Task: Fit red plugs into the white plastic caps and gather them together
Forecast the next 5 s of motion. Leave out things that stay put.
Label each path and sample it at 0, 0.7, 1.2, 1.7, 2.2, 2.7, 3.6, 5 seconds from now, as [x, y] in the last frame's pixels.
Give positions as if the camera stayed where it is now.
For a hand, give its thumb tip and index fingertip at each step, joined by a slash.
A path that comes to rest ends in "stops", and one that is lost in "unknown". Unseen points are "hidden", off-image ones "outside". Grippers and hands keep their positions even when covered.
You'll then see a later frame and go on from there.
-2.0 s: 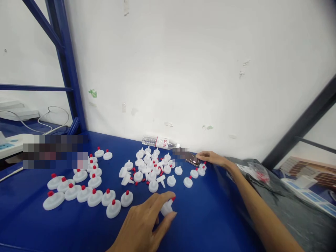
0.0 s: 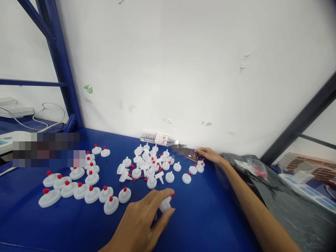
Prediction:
white plastic cap: [165, 204] [165, 207] [167, 211] [166, 211] [164, 209] [183, 203] [203, 184] [203, 184]
white plastic cap: [171, 160] [171, 160] [171, 160] [171, 160] [171, 160] [171, 160] hidden [168, 201]
small red plug: [172, 195] [170, 198] [171, 205] [168, 206] [167, 205] [185, 199] hidden [209, 179]
left hand: [170, 208]/[175, 191] [169, 212]/[173, 196] [167, 217]/[174, 206] [163, 218]/[171, 209] [161, 218]/[161, 174] [160, 216]/[164, 180] [161, 210]/[173, 186] [164, 208]/[171, 191]
right hand: [195, 152]/[194, 151] [195, 152]/[194, 151] [195, 152]/[194, 150] [201, 138]/[199, 142] [170, 199]/[168, 195] [186, 200]/[188, 202] [170, 158]/[169, 158] [175, 155]/[174, 155]

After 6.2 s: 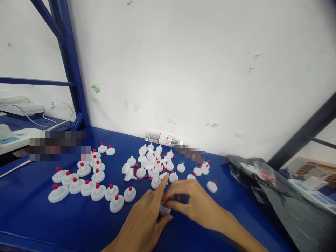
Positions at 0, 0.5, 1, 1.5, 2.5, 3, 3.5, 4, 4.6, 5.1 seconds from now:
white plastic cap: [165, 209] [172, 206] [200, 196] stops
white plastic cap: [181, 168] [181, 168] [181, 168] [181, 168] [167, 207] [168, 206] [168, 204] [167, 204] [168, 206] [205, 163]
small red plug: [164, 203] [174, 202] [190, 196] [203, 191] stops
small red plug: hidden hidden hidden hidden hidden hidden [168, 194] [167, 193] [167, 198] [208, 157]
left hand: [163, 215]/[167, 180] [163, 214]/[170, 181] [163, 211]/[171, 183] [166, 207]/[173, 202] [162, 211]/[172, 193] [163, 211]/[172, 189] [163, 210]/[171, 182] [164, 209]/[171, 182] [163, 211]/[172, 182] [163, 206]/[170, 177]
right hand: [167, 205]/[161, 206] [174, 203]/[175, 206] [197, 185]/[197, 182] [184, 165]/[180, 165] [180, 154]/[179, 158] [174, 157]/[176, 156] [171, 195]/[170, 194] [173, 198]/[170, 199] [167, 202]/[169, 205] [208, 158]/[209, 160]

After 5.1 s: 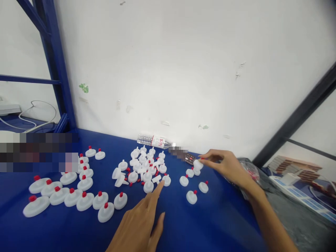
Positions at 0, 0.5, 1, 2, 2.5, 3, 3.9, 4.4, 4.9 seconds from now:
white plastic cap: [198, 165] [209, 177] stops
white plastic cap: [166, 181] [166, 181] [166, 181] [167, 201] [166, 200] [167, 200] [165, 201] [164, 202] [172, 190]
small red plug: [200, 159] [211, 172] stops
small red plug: hidden hidden hidden hidden hidden hidden [166, 184] [164, 199] [172, 185]
left hand: [157, 210]/[164, 180] [157, 209]/[165, 181] [158, 210]/[167, 186] [159, 218]/[172, 213] [156, 221]/[172, 210] [157, 221]/[172, 211] [159, 221]/[174, 206] [159, 221]/[174, 209] [159, 219]/[172, 205]
right hand: [201, 160]/[202, 161] [208, 176]/[209, 173] [181, 164]/[178, 166] [168, 177]/[167, 179] [174, 175]/[164, 174] [176, 173]/[165, 171] [167, 186]/[165, 188] [163, 199]/[162, 203] [172, 187]/[171, 188]

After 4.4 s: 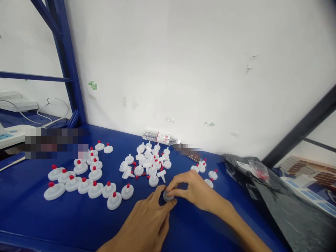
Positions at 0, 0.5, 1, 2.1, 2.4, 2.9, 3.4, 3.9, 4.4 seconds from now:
white plastic cap: [168, 196] [176, 185] [183, 183] stops
white plastic cap: [167, 165] [167, 165] [167, 165] [167, 165] [167, 165] [171, 166] [165, 196] [166, 199] [167, 200]
small red plug: [167, 193] [176, 180] [186, 177] hidden hidden hidden hidden hidden hidden
right hand: [167, 193]/[166, 196] [176, 182]/[175, 183] [182, 177]/[180, 181] [178, 170]/[176, 172] [177, 166]/[173, 163] [172, 163]/[173, 165] [165, 182]/[169, 188] [169, 165]/[169, 165] [165, 168]/[166, 170]

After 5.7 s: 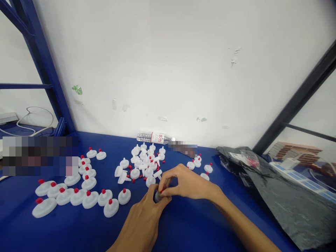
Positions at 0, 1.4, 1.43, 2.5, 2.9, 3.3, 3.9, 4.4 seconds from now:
white plastic cap: [159, 196] [198, 162] [198, 162] [197, 159] stops
white plastic cap: [158, 174] [158, 174] [158, 174] [163, 188] [167, 201] [168, 205] stops
small red plug: [160, 193] hidden hidden [199, 155] stops
left hand: [153, 208]/[171, 198] [160, 204]/[170, 196] [160, 204]/[170, 196] [157, 202]/[172, 186] [163, 201]/[170, 196] [161, 202]/[169, 204] [163, 204]/[169, 207] [162, 203]/[170, 192]
right hand: [161, 197]/[159, 196] [202, 168]/[200, 165] [201, 168]/[200, 164] [167, 185]/[158, 185] [171, 190]/[153, 187] [170, 166]/[164, 164] [167, 168]/[163, 169] [167, 172]/[168, 176]

